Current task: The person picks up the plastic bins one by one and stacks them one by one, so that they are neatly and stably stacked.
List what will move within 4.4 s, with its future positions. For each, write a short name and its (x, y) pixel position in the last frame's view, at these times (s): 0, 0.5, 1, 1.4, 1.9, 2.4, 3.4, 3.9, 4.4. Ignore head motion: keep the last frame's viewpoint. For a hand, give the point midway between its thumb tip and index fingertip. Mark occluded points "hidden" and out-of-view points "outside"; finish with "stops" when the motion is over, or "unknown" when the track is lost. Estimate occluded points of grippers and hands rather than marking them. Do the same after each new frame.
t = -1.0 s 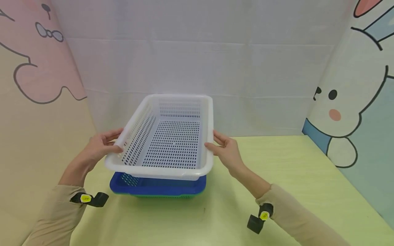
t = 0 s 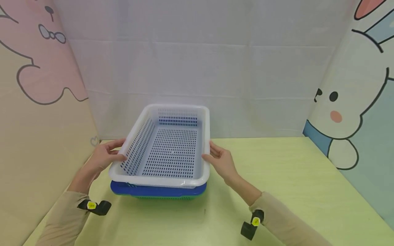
white perforated plastic bin: (167, 147) (166, 151) (166, 155) (166, 155) (166, 154) (166, 154) (173, 154) (178, 154) (184, 155)
blue plastic bin: (159, 191) (159, 191) (159, 191) (159, 191) (159, 191) (159, 191) (168, 191) (172, 190) (180, 191)
green plastic bin: (162, 197) (162, 197) (162, 197) (162, 197) (162, 197) (162, 197) (170, 195) (174, 195) (181, 195)
left hand: (126, 148) (126, 152) (125, 155) (125, 155) (126, 152) (127, 152) (134, 154) (139, 153) (145, 154)
right hand: (205, 148) (204, 151) (202, 153) (202, 153) (203, 153) (202, 154) (210, 155) (214, 156) (220, 156)

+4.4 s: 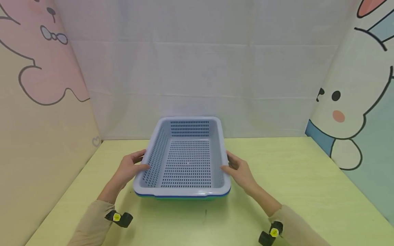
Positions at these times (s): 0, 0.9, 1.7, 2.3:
white perforated plastic bin: (185, 158) (195, 158) (202, 159) hidden
blue plastic bin: (182, 196) (194, 198) (202, 199) hidden
green plastic bin: (183, 198) (195, 200) (202, 201) hidden
right hand: (222, 158) (233, 159) (240, 159) unknown

